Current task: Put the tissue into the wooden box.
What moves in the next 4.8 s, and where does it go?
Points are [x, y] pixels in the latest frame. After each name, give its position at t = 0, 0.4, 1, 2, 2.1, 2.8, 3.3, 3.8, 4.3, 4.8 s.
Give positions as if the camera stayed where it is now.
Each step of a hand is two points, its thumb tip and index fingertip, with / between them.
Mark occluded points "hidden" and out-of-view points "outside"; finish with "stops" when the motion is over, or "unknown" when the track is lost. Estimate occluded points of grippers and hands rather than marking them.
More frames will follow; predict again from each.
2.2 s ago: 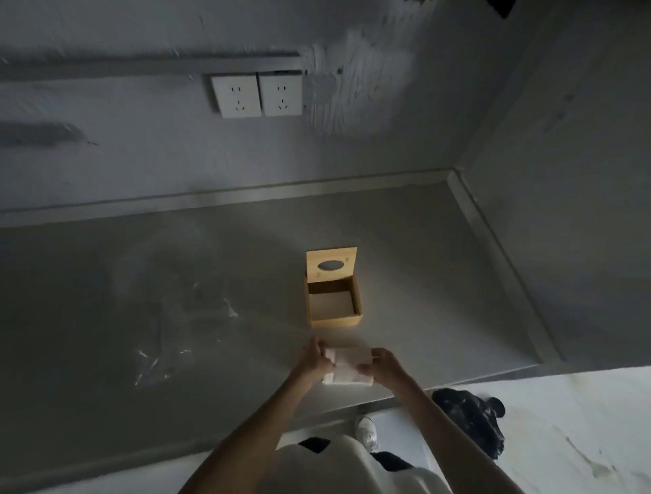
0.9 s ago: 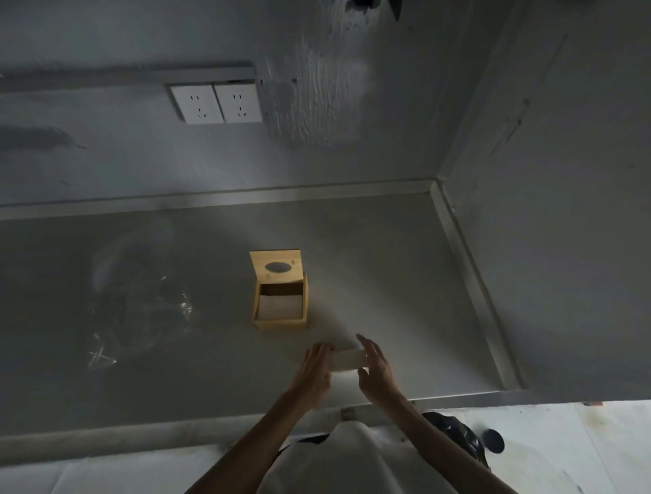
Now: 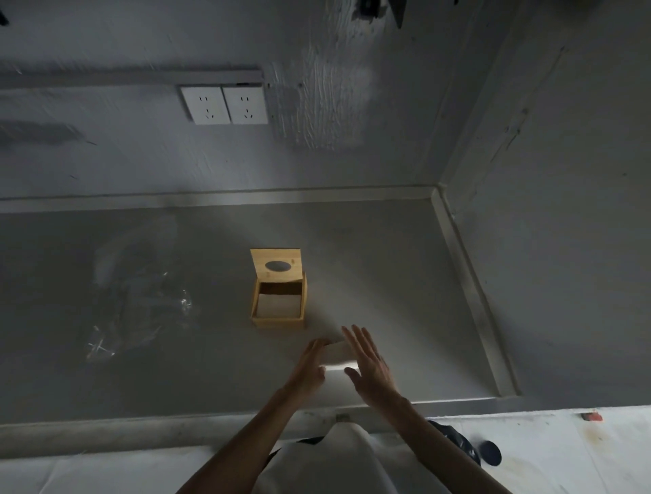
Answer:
white tissue stack: [339, 358] [326, 363] [286, 285] [279, 306] [279, 305] [277, 298] [281, 302] [282, 303] [276, 298] [276, 298]
left hand: [323, 366]/[330, 341] [319, 371]/[319, 355] [232, 254]/[237, 240] [251, 261]/[261, 255] [252, 262]/[260, 255] [261, 294]/[260, 285] [263, 301]/[262, 283] [263, 302]/[263, 291] [253, 300]/[252, 278] [257, 247]/[265, 265]
right hand: [347, 368]/[347, 328] [340, 373]/[334, 350] [297, 279]/[289, 263] [279, 302]/[284, 299] [273, 306]/[279, 298] [293, 294]/[299, 288] [298, 304]/[303, 298] [299, 305]/[302, 294] [289, 300]/[297, 277] [313, 240]/[295, 263]

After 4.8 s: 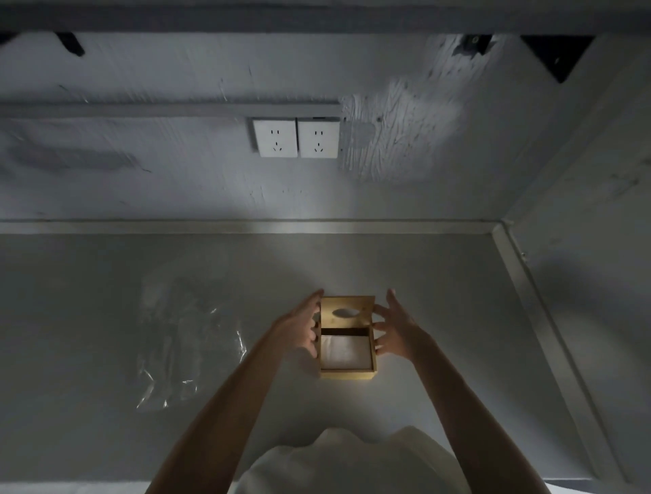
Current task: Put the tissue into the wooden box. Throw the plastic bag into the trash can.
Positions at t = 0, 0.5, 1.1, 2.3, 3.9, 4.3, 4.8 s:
wooden tissue box with lid: [347, 343] [346, 348] [343, 321] [342, 327] stops
clear plastic bag: [189, 339] [189, 339] [189, 339] [191, 341] outside outside outside
left hand: [327, 295]/[328, 310] [326, 356]/[334, 344] [321, 333]/[328, 312] [163, 395]/[164, 403] outside outside unknown
right hand: [388, 289]/[362, 310] [364, 344]/[356, 339] [367, 331]/[365, 308] [244, 356]/[248, 352] outside/[245, 435] outside unknown

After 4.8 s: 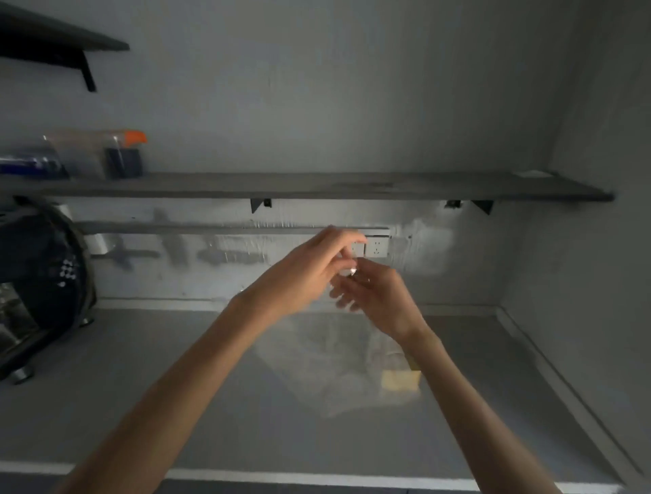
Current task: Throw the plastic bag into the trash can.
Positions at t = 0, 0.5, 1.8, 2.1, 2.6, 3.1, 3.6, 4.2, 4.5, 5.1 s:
clear plastic bag: [336, 351] [352, 325] [352, 290] [345, 290] [397, 361] [583, 445] hidden hidden hidden hidden
left hand: [351, 259]/[362, 240] [300, 260]/[305, 263] [293, 225]/[296, 232] [279, 259]/[290, 270] [365, 328]/[378, 325] [538, 397]/[551, 404] outside unknown
right hand: [335, 277]/[331, 278] [418, 272]/[411, 273] [406, 298]/[396, 285] [384, 304]/[377, 301] [470, 379]/[466, 363] outside unknown

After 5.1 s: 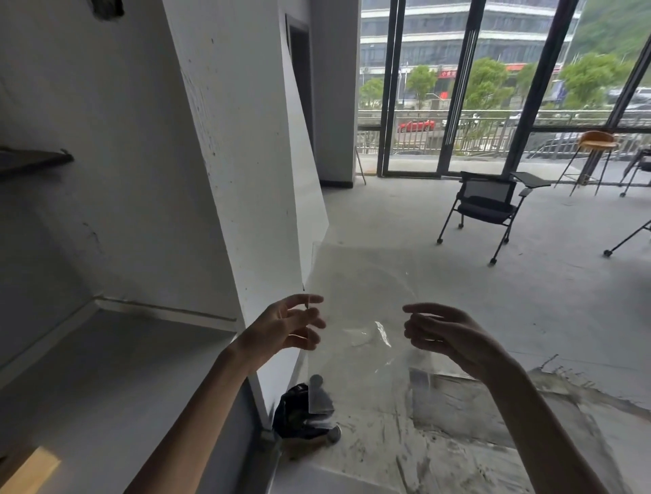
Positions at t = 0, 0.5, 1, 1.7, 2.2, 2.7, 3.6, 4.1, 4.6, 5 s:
clear plastic bag: [361, 331] [389, 317] [366, 334] [356, 340] [363, 339] [354, 326] [315, 350] [299, 402] [314, 415] [305, 412]
left hand: [320, 311]/[325, 301] [317, 303]/[326, 297] [310, 302]/[326, 312] [299, 313]/[319, 312] [309, 354]/[314, 311] [335, 331]/[338, 333] [255, 350]/[256, 346] [220, 375]/[217, 361] [222, 381]/[221, 359] [221, 375]/[220, 358]
right hand: [416, 319]/[404, 311] [434, 310]/[426, 301] [426, 290]/[411, 302] [388, 300]/[382, 301] [381, 316]/[381, 265] [345, 304]/[357, 231] [330, 362]/[328, 361] [303, 415]/[304, 413] [311, 427]/[310, 425] [302, 414]/[298, 418]

